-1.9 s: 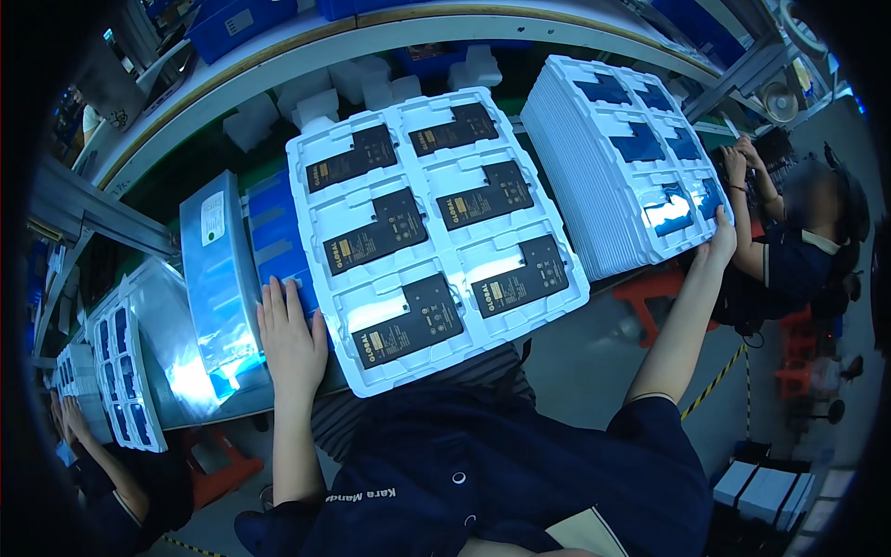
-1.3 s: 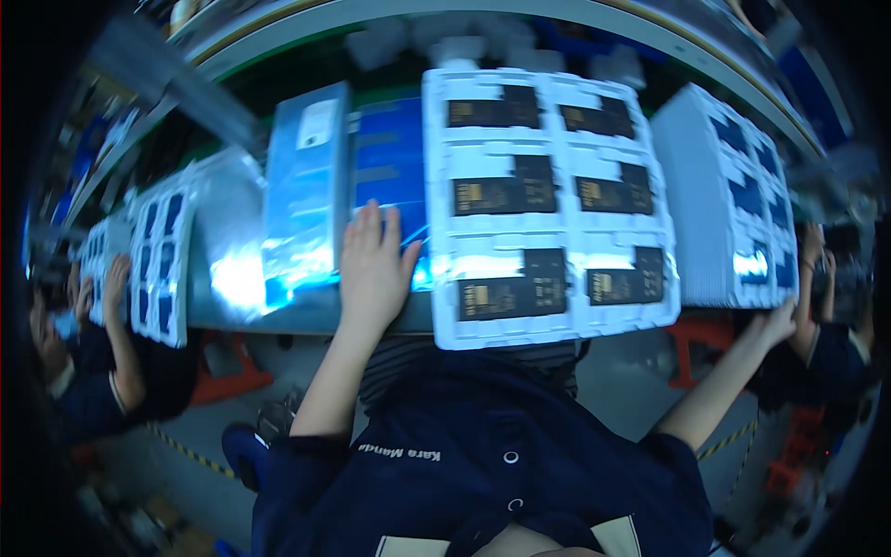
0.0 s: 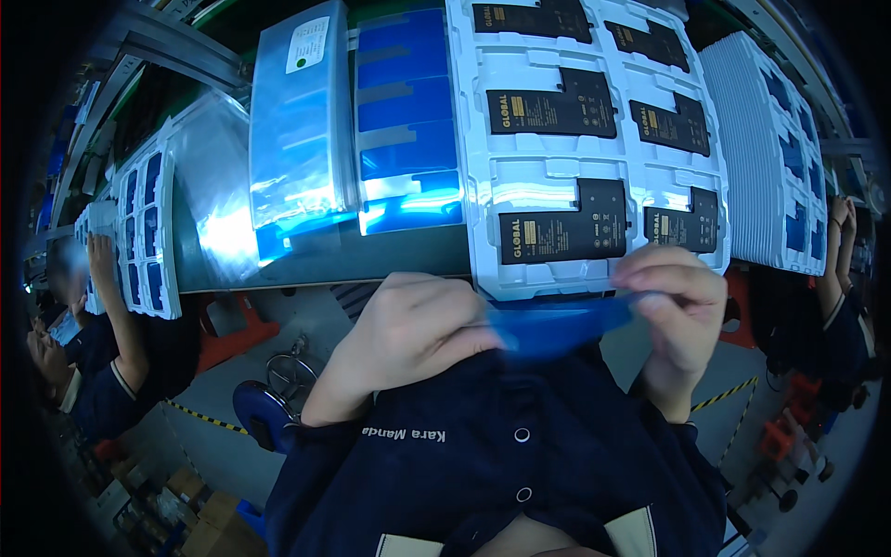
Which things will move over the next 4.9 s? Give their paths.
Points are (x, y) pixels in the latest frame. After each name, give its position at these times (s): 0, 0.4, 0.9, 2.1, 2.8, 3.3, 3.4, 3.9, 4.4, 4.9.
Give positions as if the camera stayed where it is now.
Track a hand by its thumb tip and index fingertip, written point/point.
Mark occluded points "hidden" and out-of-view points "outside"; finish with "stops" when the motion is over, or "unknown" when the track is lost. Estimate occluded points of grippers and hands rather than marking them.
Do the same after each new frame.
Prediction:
clear backing sheet with blue films: (522, 331) (536, 321) (537, 326) (578, 337) (628, 302) (658, 302) (663, 307) (652, 301) (651, 304) (668, 299)
blue protective film: (578, 323) (576, 231) (569, 233) (572, 223) stops
blue protective film: hidden hidden hidden hidden (689, 290) (743, 277) (705, 240) (677, 231) stops
left hand: (506, 340)/(478, 321) (499, 319)/(479, 300) (498, 323)/(484, 297) (548, 317)/(580, 256) (630, 318)/(627, 298) (622, 325)/(608, 310) (620, 315)/(621, 300) (617, 305)/(626, 287) (614, 301)/(623, 287) (625, 302)/(633, 286)
right hand: (639, 303)/(633, 279) (638, 225)/(647, 187) (619, 230)/(627, 192) (647, 322)/(649, 306) (678, 311)/(684, 288) (770, 255)/(778, 232) (740, 237)/(750, 211) (712, 232)/(725, 206) (709, 232)/(721, 204) (714, 268)/(748, 211)

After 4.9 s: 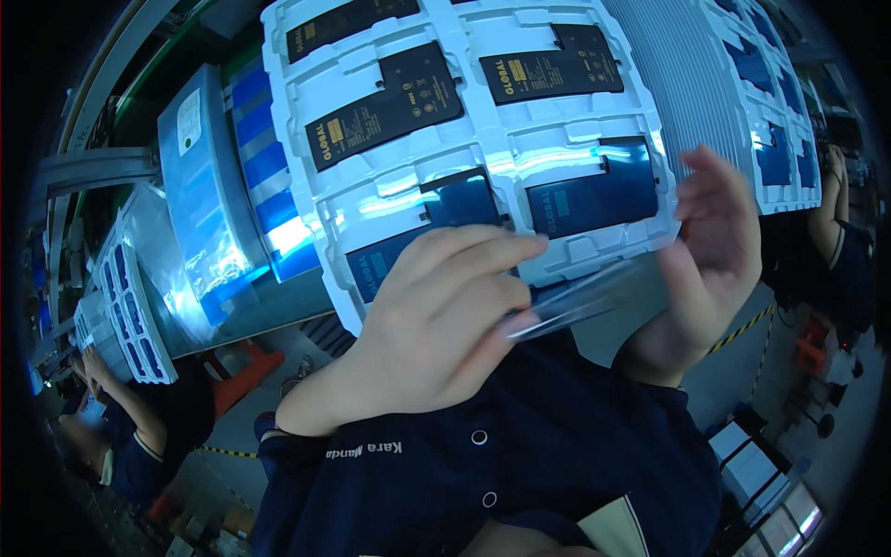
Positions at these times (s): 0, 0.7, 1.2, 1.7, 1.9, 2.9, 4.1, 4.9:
clear backing sheet with blue films: (571, 304) (362, 313) (355, 293) (378, 259) (372, 258) (382, 258) (355, 242) (456, 213)
blue protective film: hidden hidden hidden (466, 59) (423, 86) (415, 119) (382, 118) (382, 118)
left hand: (513, 317)/(511, 301) (370, 301)/(308, 227) (346, 285)/(331, 290) (355, 258)/(313, 241) (359, 240)/(309, 210) (375, 245)/(317, 208) (179, 196)/(345, 160) (416, 222)/(417, 203)
right hand: (637, 247)/(679, 154) (469, 255)/(439, 218) (428, 254)/(411, 225) (486, 43)/(478, 16) (466, 64)/(463, 36) (446, 90)/(446, 61) (451, 180)/(408, 148) (542, 191)/(539, 179)

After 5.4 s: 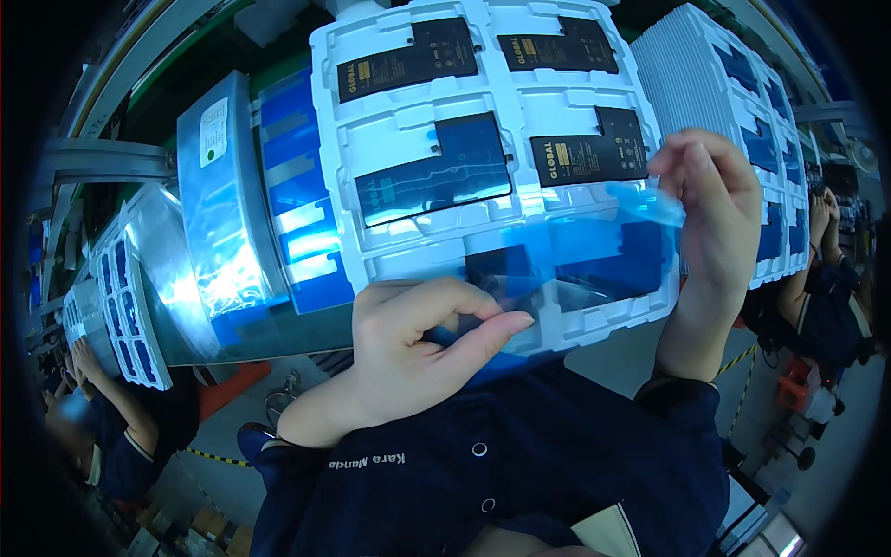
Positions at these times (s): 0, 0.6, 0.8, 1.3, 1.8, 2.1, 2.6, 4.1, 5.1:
clear backing sheet with blue films: (536, 299) (545, 360) (546, 341) (553, 350) (559, 339) (560, 336) (564, 336) (412, 312) (190, 237)
blue protective film: (640, 206) (653, 280) (656, 315) (628, 123) (627, 113) (611, 144) (599, 155) (584, 159) (584, 159)
blue protective film: hidden hidden hidden hidden hidden hidden hidden (390, 313) (349, 83)
left hand: (510, 324)/(491, 317) (506, 359)/(506, 334) (511, 346)/(502, 328) (515, 347)/(499, 332) (520, 348)/(504, 331) (521, 349)/(507, 328) (522, 346)/(506, 328) (386, 319)/(343, 246) (155, 220)/(143, 233)
right hand: (697, 159)/(668, 146) (666, 253)/(609, 143) (675, 303)/(637, 224) (690, 146)/(684, 118) (679, 131)/(684, 105) (662, 146)/(665, 119) (650, 151)/(656, 121) (492, 283)/(471, 258) (462, 85)/(444, 43)

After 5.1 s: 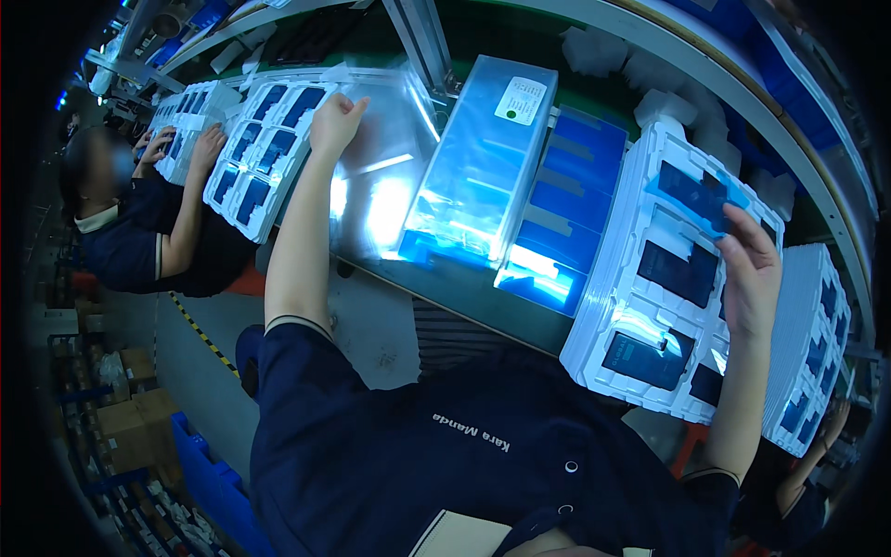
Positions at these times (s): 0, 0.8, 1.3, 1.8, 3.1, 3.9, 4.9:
clear backing sheet with blue films: hidden (587, 194) (587, 194) (587, 194) (570, 239) (660, 295) (797, 343)
blue protective film: (692, 195) (714, 188) (689, 201) (689, 201) (682, 191) (695, 194) (695, 194)
left hand: (366, 105)/(341, 105) (663, 233)/(667, 163) (655, 231)/(658, 166) (655, 229)/(656, 177) (565, 284)/(577, 238) (626, 291)/(621, 269) (727, 291)/(761, 235)
right hand: (726, 240)/(728, 209) (742, 206)/(747, 195) (724, 204)/(727, 196) (722, 204)/(725, 197) (719, 206)/(724, 187) (660, 314)/(678, 264) (789, 319)/(786, 288)

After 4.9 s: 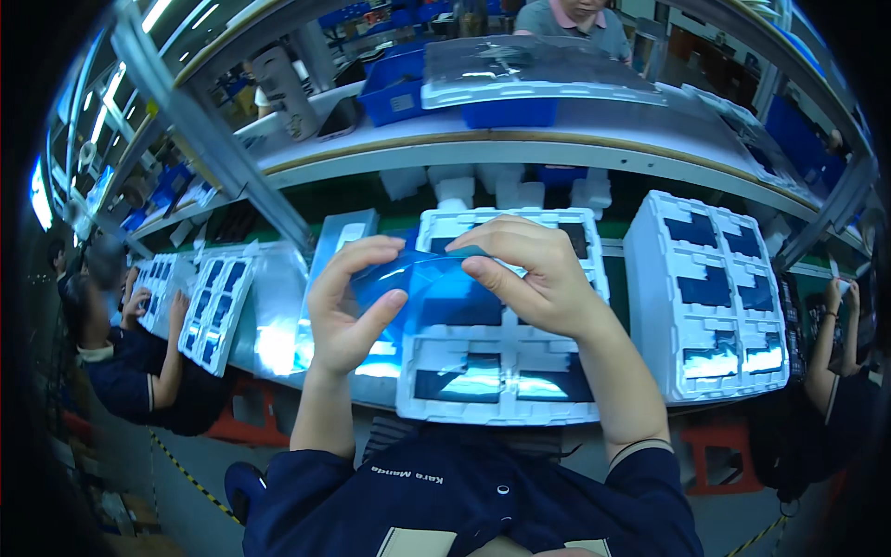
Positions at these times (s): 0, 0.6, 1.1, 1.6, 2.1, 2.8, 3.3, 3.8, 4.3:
clear backing sheet with blue films: (425, 285) (501, 229) (442, 221) (369, 191) (371, 192) (381, 192) (379, 191) (375, 190) (369, 194)
blue protective film: hidden hidden (446, 218) (525, 199) (507, 210) (506, 210) (509, 212) (516, 217) (500, 219)
left hand: (405, 292)/(387, 245) (501, 247)/(504, 241) (482, 288)/(477, 264) (360, 186)/(363, 187) (321, 170)/(341, 174) (326, 173)/(351, 176) (322, 174)/(347, 177) (315, 175)/(344, 179) (306, 177)/(336, 177)
right hand: (471, 277)/(464, 259) (563, 257)/(558, 236) (592, 291)/(587, 277) (599, 228)/(602, 218) (580, 238)/(589, 224) (578, 239)/(586, 228) (578, 241)/(586, 232) (577, 250)/(584, 233) (616, 377)/(629, 376)

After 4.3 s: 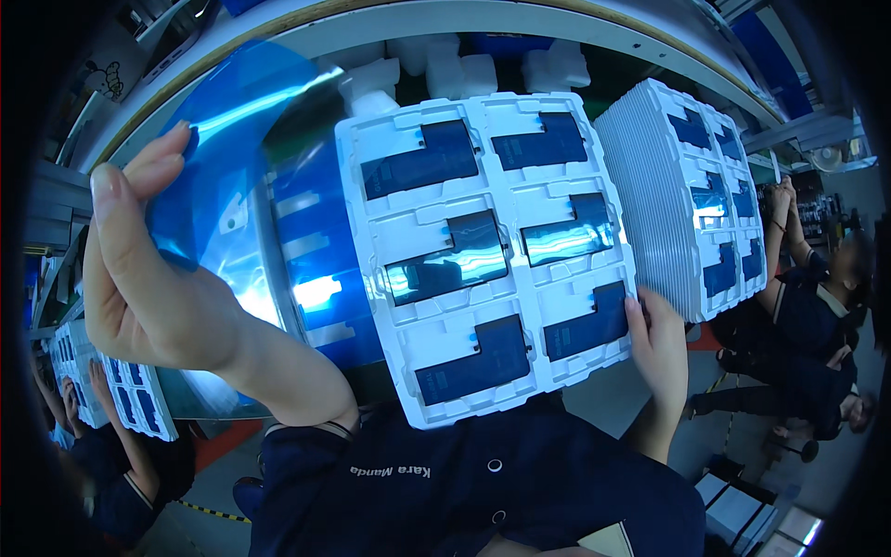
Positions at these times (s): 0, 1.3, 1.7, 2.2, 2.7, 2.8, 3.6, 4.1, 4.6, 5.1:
white plastic tray of six batteries: (514, 251) (565, 266) (725, 280) (733, 237) (737, 201) (730, 194) stops
clear backing sheet with blue films: (237, 146) (237, 158) (243, 148) (245, 146) (315, 143) (378, 179) (417, 453) (470, 462) (465, 429) (460, 428)
blue protective film: hidden hidden hidden hidden hidden hidden hidden (529, 446) (481, 357) (477, 360)
left hand: (97, 195)/(161, 145) (87, 238)/(146, 178) (97, 227)/(154, 177) (116, 212)/(158, 172) (257, 185)/(207, 122) (293, 245)/(223, 152) (415, 478)/(383, 424) (454, 471)/(405, 469) (430, 430)/(411, 427) (436, 429)/(411, 422)
right hand: (632, 301)/(638, 292) (618, 390)/(627, 320) (720, 388)/(725, 346) (746, 320)/(744, 300) (753, 274)/(753, 271) (758, 284)/(768, 292) (464, 451)/(460, 435) (548, 439)/(545, 431) (526, 349)/(531, 308) (512, 353)/(514, 319)

